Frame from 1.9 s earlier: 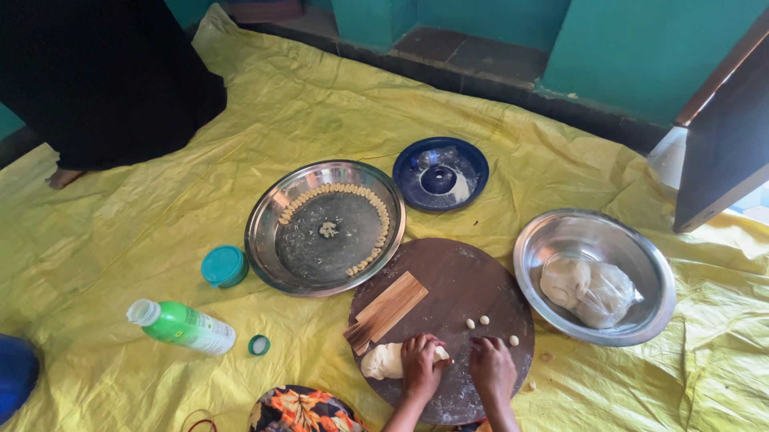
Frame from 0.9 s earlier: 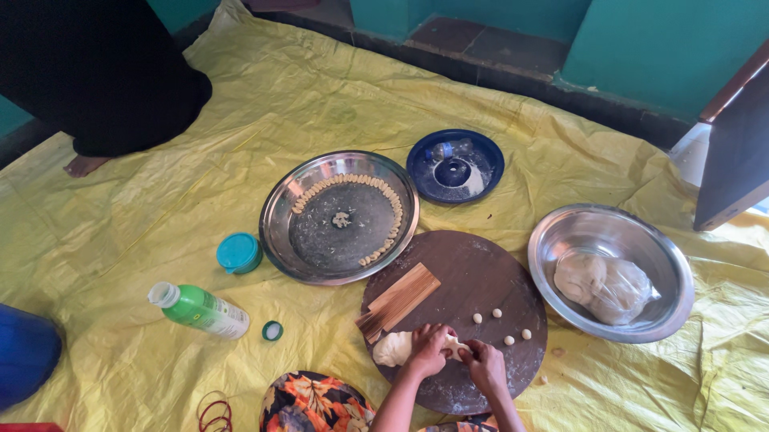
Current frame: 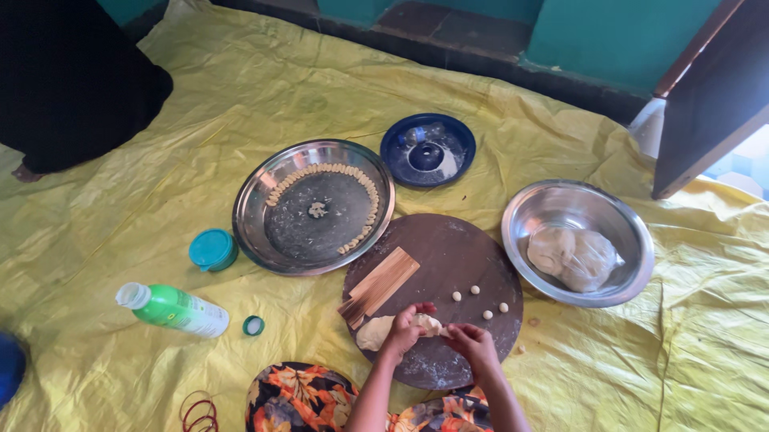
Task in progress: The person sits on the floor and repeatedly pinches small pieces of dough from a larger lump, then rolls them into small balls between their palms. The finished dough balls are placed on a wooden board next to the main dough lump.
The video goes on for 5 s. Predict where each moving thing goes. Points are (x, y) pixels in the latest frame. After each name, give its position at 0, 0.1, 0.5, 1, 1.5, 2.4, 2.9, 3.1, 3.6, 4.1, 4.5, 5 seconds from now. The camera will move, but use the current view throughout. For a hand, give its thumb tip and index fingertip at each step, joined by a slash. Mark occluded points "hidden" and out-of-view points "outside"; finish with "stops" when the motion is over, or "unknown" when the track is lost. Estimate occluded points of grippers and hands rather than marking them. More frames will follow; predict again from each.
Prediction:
small dough ball: hidden hidden (450, 320) (450, 318) (461, 317) (457, 314) (462, 312) (466, 314) (474, 311) (473, 313) (469, 315) (461, 314)
left hand: (424, 329)/(433, 307) (423, 329)/(431, 306) (418, 327)/(428, 313) (445, 317)/(449, 307) (458, 321)/(455, 319) (449, 316)/(457, 309) (457, 315)/(450, 279) (462, 317)/(469, 304) (474, 316)/(468, 315) (475, 324)/(464, 316) (473, 323)/(464, 313) (455, 314)/(467, 303)
right hand: (451, 327)/(446, 325) (449, 332)/(451, 318) (454, 323)/(450, 315) (463, 315)/(451, 313) (461, 323)/(460, 314) (458, 322)/(462, 309) (462, 322)/(465, 306) (467, 323)/(470, 310) (476, 315)/(477, 307) (475, 315)/(473, 307) (474, 316)/(471, 309) (464, 321)/(466, 314)

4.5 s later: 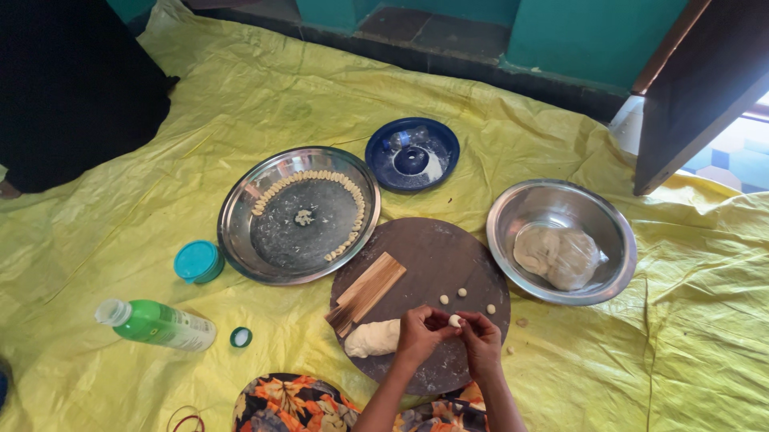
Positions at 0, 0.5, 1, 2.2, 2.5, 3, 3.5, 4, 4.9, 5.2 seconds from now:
small dough ball: (455, 320) (448, 320) (447, 315) (457, 314) (458, 319) (452, 326) (447, 331) stops
left hand: (459, 329)/(450, 319) (441, 320)/(452, 309) (450, 322)/(447, 311) (434, 314)/(438, 318) (436, 317)/(440, 320) (440, 315)/(444, 324) (443, 333)/(443, 327) (437, 334)/(437, 330) (436, 332)/(434, 336) (438, 330)/(437, 328)
right hand: (461, 321)/(458, 315) (452, 327)/(453, 320) (452, 324)/(460, 303) (457, 321)/(457, 307) (453, 324)/(452, 316) (452, 326)/(454, 316) (445, 338)/(441, 324) (441, 349)/(432, 314) (441, 345)/(436, 324) (447, 326)/(446, 332)

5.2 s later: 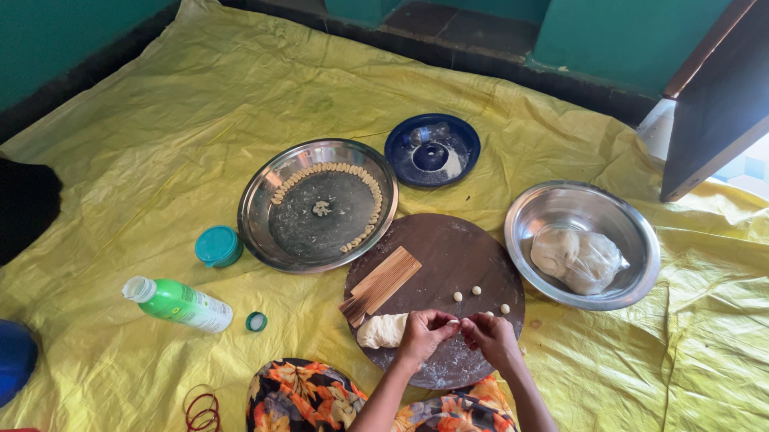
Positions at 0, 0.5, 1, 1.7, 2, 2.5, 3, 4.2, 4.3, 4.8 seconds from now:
small dough ball: (460, 324) (464, 326) (459, 326) (466, 301) stops
left hand: (457, 325)/(455, 323) (454, 323)/(453, 327) (462, 325)/(456, 323) (438, 321)/(437, 317) (452, 327)/(448, 329) (428, 356)/(416, 300) (427, 348)/(424, 299) (431, 334)/(428, 325) (428, 334)/(428, 319) (430, 331)/(430, 333)
right hand: (465, 321)/(463, 328) (462, 335)/(463, 316) (471, 319)/(467, 330) (502, 321)/(506, 304) (454, 339)/(451, 323) (450, 332)/(451, 317) (431, 330)/(434, 324) (438, 328)/(436, 329) (440, 328)/(436, 333) (435, 331)/(433, 325)

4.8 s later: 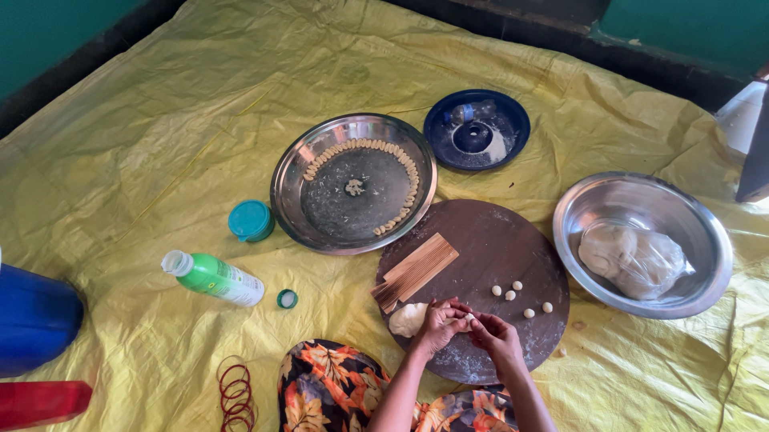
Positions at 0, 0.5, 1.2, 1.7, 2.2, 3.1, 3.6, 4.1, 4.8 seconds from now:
small dough ball: hidden hidden hidden hidden (479, 322) (492, 309) (500, 306) (504, 300) (500, 309)
left hand: (470, 323)/(470, 325) (474, 326)/(470, 323) (470, 327)/(468, 322) (467, 321)/(463, 307) (463, 319)/(468, 307) (492, 312)/(489, 305) (501, 311)/(497, 306) (502, 302)/(503, 298) (499, 311)/(499, 302)
right hand: (475, 323)/(471, 316) (478, 321)/(472, 317) (478, 320)/(479, 314) (469, 326)/(468, 312) (486, 319)/(479, 313) (496, 312)/(493, 301) (507, 310)/(508, 300) (509, 312)/(513, 307) (503, 323)/(516, 301)

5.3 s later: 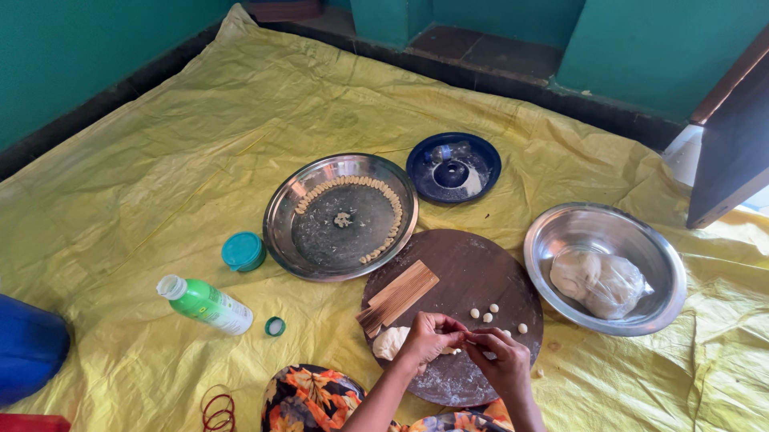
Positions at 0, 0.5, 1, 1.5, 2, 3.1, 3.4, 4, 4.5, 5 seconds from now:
small dough ball: (467, 337) (464, 341) (478, 334) (471, 341) (475, 333) (521, 323) (499, 311) stops
left hand: (464, 334)/(464, 332) (456, 335)/(459, 334) (476, 338)/(473, 333) (463, 337)/(462, 335) (473, 338)/(471, 330) (446, 327)/(444, 325) (437, 336)/(437, 336) (439, 342)/(439, 333) (429, 341)/(429, 327) (432, 346)/(430, 332)
right hand: (466, 345)/(469, 335) (465, 349)/(467, 331) (483, 334)/(480, 338) (469, 355)/(465, 331) (483, 332)/(476, 347) (526, 330)/(527, 318) (516, 339)/(525, 322) (465, 342)/(464, 332) (443, 346)/(448, 337) (452, 359)/(454, 355)

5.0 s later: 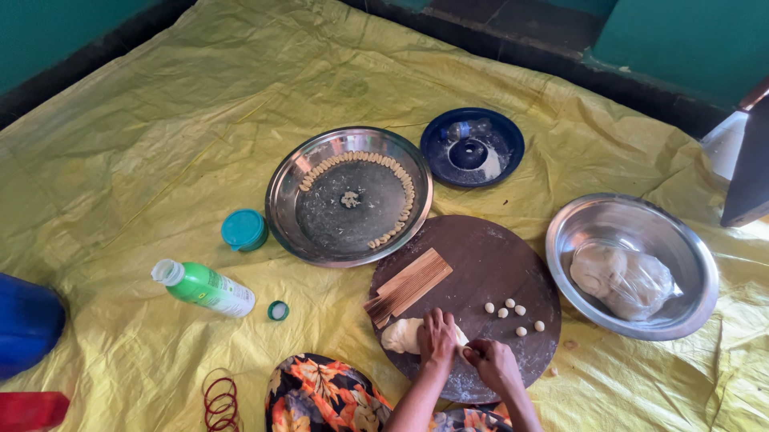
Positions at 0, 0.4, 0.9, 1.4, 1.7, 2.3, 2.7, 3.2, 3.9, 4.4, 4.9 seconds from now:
small dough ball: hidden (487, 320) (485, 333) (483, 327) (482, 331) (486, 327) (484, 327) (479, 325) (475, 320) (477, 326) (490, 341)
left hand: (444, 334)/(443, 320) (447, 340)/(439, 313) (490, 334)/(485, 328) (478, 325)/(476, 318) (476, 326)/(474, 316) (480, 332)/(480, 326) (482, 333)/(478, 327) (479, 328)/(479, 323) (472, 323)/(475, 319) (476, 326)/(477, 320) (482, 333)/(484, 330)
right hand: (467, 352)/(469, 348) (498, 335)/(492, 323) (490, 336)/(499, 325) (485, 336)/(487, 324) (480, 335)/(487, 322) (489, 334)/(492, 325) (490, 334)/(494, 327) (483, 332)/(488, 327) (479, 337)/(497, 313) (494, 337)/(498, 321) (487, 352)/(487, 335)

